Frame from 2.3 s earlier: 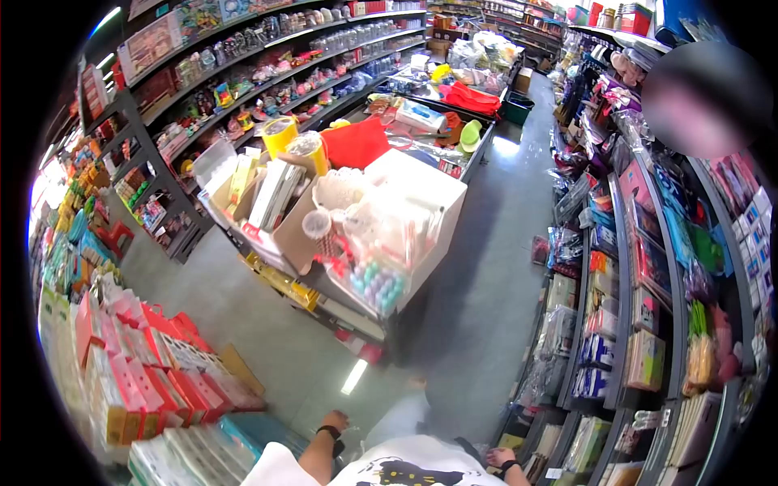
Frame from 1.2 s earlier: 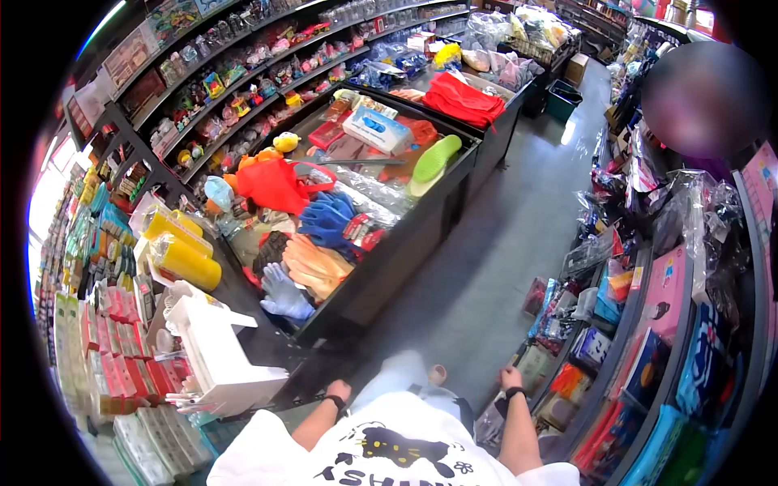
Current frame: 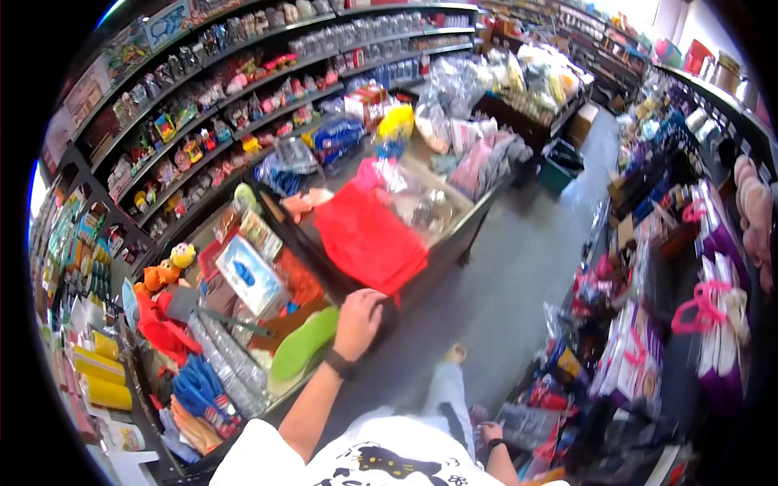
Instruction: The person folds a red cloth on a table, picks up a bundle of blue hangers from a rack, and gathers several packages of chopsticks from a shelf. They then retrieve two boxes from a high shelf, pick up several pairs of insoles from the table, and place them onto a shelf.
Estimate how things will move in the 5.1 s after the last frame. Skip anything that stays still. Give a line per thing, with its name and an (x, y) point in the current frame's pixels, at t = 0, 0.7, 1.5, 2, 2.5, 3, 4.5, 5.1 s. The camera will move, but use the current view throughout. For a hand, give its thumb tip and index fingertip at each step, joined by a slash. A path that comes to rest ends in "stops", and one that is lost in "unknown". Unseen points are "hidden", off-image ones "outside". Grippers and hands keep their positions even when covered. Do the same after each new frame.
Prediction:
red fringed cloth: (368, 237) (370, 240) (402, 182) (387, 212) (383, 215) (372, 225) (371, 235) (369, 242)
left hand: (380, 308)/(382, 298) (390, 269)/(372, 224) (420, 177)/(420, 167) (396, 226)/(386, 206) (404, 240)/(401, 238) (380, 236)/(370, 249) (376, 244)/(372, 251) (428, 244)/(401, 236)
right hand: (482, 426)/(478, 425) (532, 317)/(527, 318) (548, 236)/(544, 239) (540, 231)/(537, 235) (501, 211)/(496, 216) (403, 214)/(384, 200) (331, 198)/(325, 195) (375, 226)/(354, 225)

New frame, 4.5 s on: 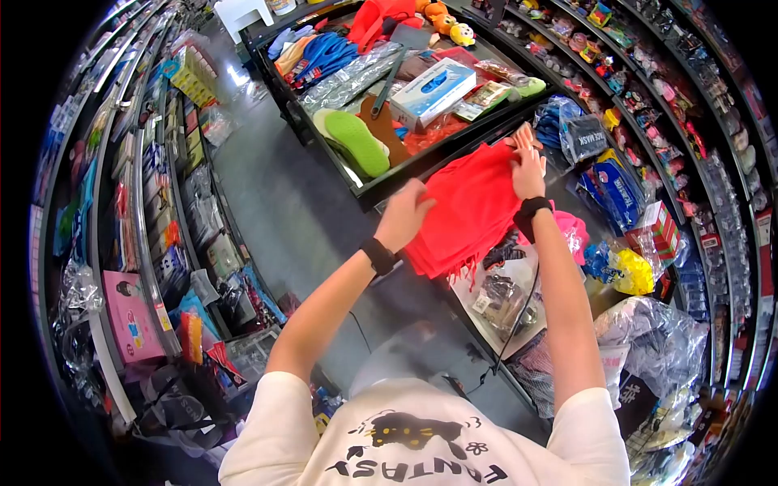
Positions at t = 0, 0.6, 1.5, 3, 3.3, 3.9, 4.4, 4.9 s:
left hand: (432, 200)/(423, 194) (445, 281)/(457, 244) (529, 413)/(561, 402) outside outside (561, 462)/(564, 454) (550, 467)/(548, 461) outside
right hand: (512, 159)/(515, 152) (483, 219)/(484, 192) (503, 430)/(499, 424) outside outside outside outside outside

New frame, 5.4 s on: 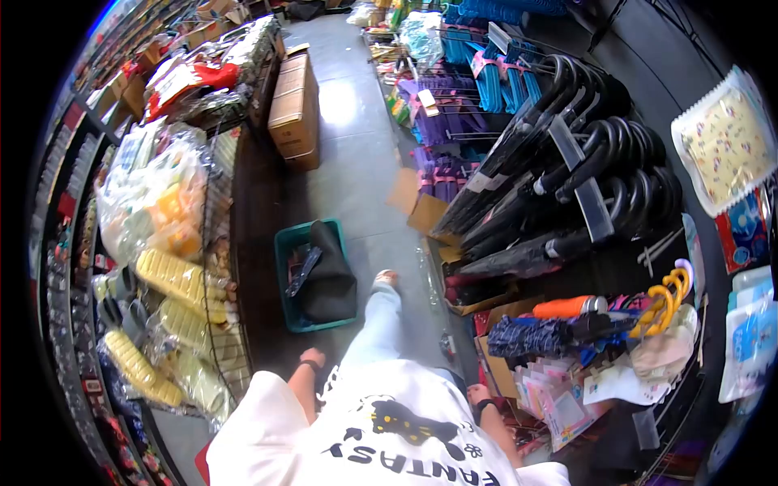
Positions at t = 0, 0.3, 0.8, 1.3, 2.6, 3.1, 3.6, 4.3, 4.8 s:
bundle of blue hangers with pink label: (502, 83) (502, 83) (502, 83) (502, 83) (502, 83) (502, 83) (502, 83) (490, 83) (463, 76)
left hand: (322, 355)/(319, 356) (339, 248)/(336, 252) (353, 194)/(352, 195) (303, 166)/(302, 171) (329, 88)/(327, 92) (337, 85)/(336, 88) (336, 87)/(335, 88) (326, 78)/(327, 83) (334, 90)/(333, 92)
right hand: (470, 388)/(466, 389) (455, 346)/(454, 348) (443, 307)/(440, 307) (423, 202)/(420, 204) (382, 81)/(382, 84) (388, 93)/(387, 96) (460, 62)/(466, 62) (479, 66)/(496, 65) (455, 57)/(471, 53)

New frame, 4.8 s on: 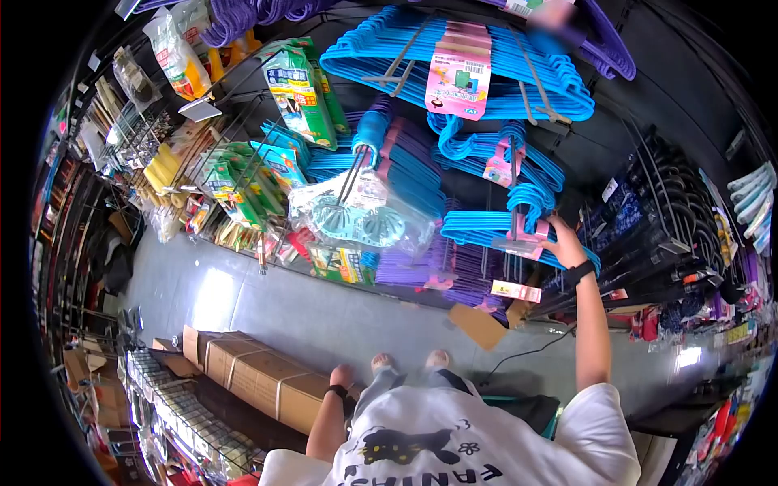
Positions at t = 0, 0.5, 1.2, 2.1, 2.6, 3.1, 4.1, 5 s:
bundle of blue hangers with pink label: (511, 231) (524, 311) (527, 273) (444, 165) (452, 153) (457, 147) (455, 105) (454, 108)
left hand: (354, 369)/(351, 369) (368, 354)/(366, 349) (404, 301)/(379, 265) (291, 127)/(294, 113) (299, 106)/(299, 90) (306, 103)/(308, 88) (326, 81)/(306, 57) (320, 79)/(322, 52)
right hand: (541, 243)/(548, 219) (550, 332)/(564, 305) (505, 306)/(490, 261) (587, 187)/(615, 167) (601, 183)/(624, 165) (613, 173)/(636, 158) (581, 125)/(596, 119) (592, 134)/(596, 108)

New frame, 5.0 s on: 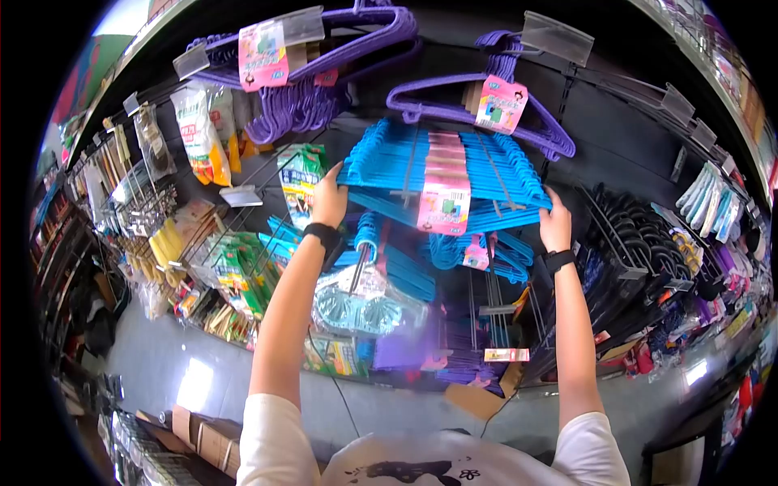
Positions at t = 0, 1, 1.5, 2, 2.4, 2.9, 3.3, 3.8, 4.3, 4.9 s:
left hand: (341, 185)/(341, 162) (340, 182)/(339, 167) (349, 193)/(327, 173) (337, 398)/(339, 394) (341, 433)/(342, 436) (348, 425)/(352, 427) (340, 444)/(342, 444) (393, 434)/(395, 433) (407, 459)/(405, 457) (424, 461)/(422, 459)
right hand: (545, 208)/(546, 188) (542, 201)/(543, 190) (541, 211)/(540, 200) (519, 415)/(517, 413) (500, 448)/(495, 454) (496, 437)/(491, 439) (502, 456)/(497, 459) (548, 424)/(545, 425) (549, 405)/(545, 407) (540, 407)/(535, 411)

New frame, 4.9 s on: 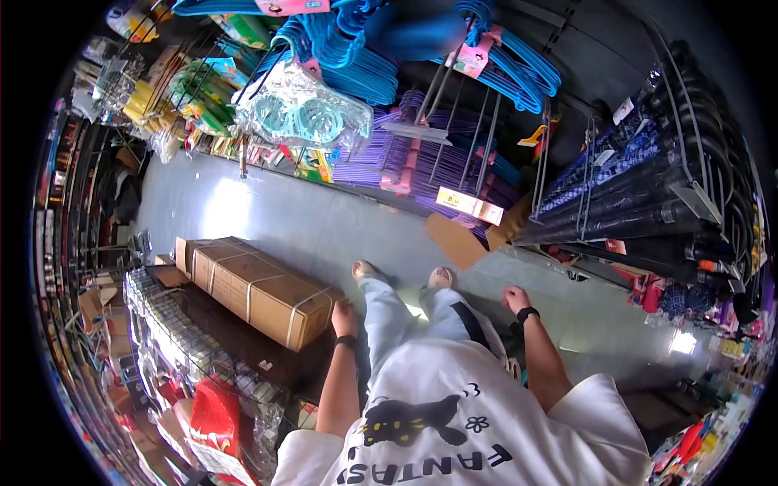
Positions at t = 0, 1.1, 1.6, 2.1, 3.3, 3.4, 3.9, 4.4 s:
left hand: (348, 307)/(348, 303) (339, 315)/(339, 309) (314, 317)/(315, 313) (277, 312)/(278, 308) (212, 283)/(214, 282) (199, 264)/(200, 264) (197, 248)/(198, 246) (167, 234)/(169, 233)
right hand: (507, 291)/(501, 292) (474, 283)/(470, 284) (432, 267)/(429, 267) (362, 242)/(361, 243) (256, 185)/(259, 189) (248, 182)/(250, 186) (248, 170)/(250, 174) (232, 169)/(234, 173)

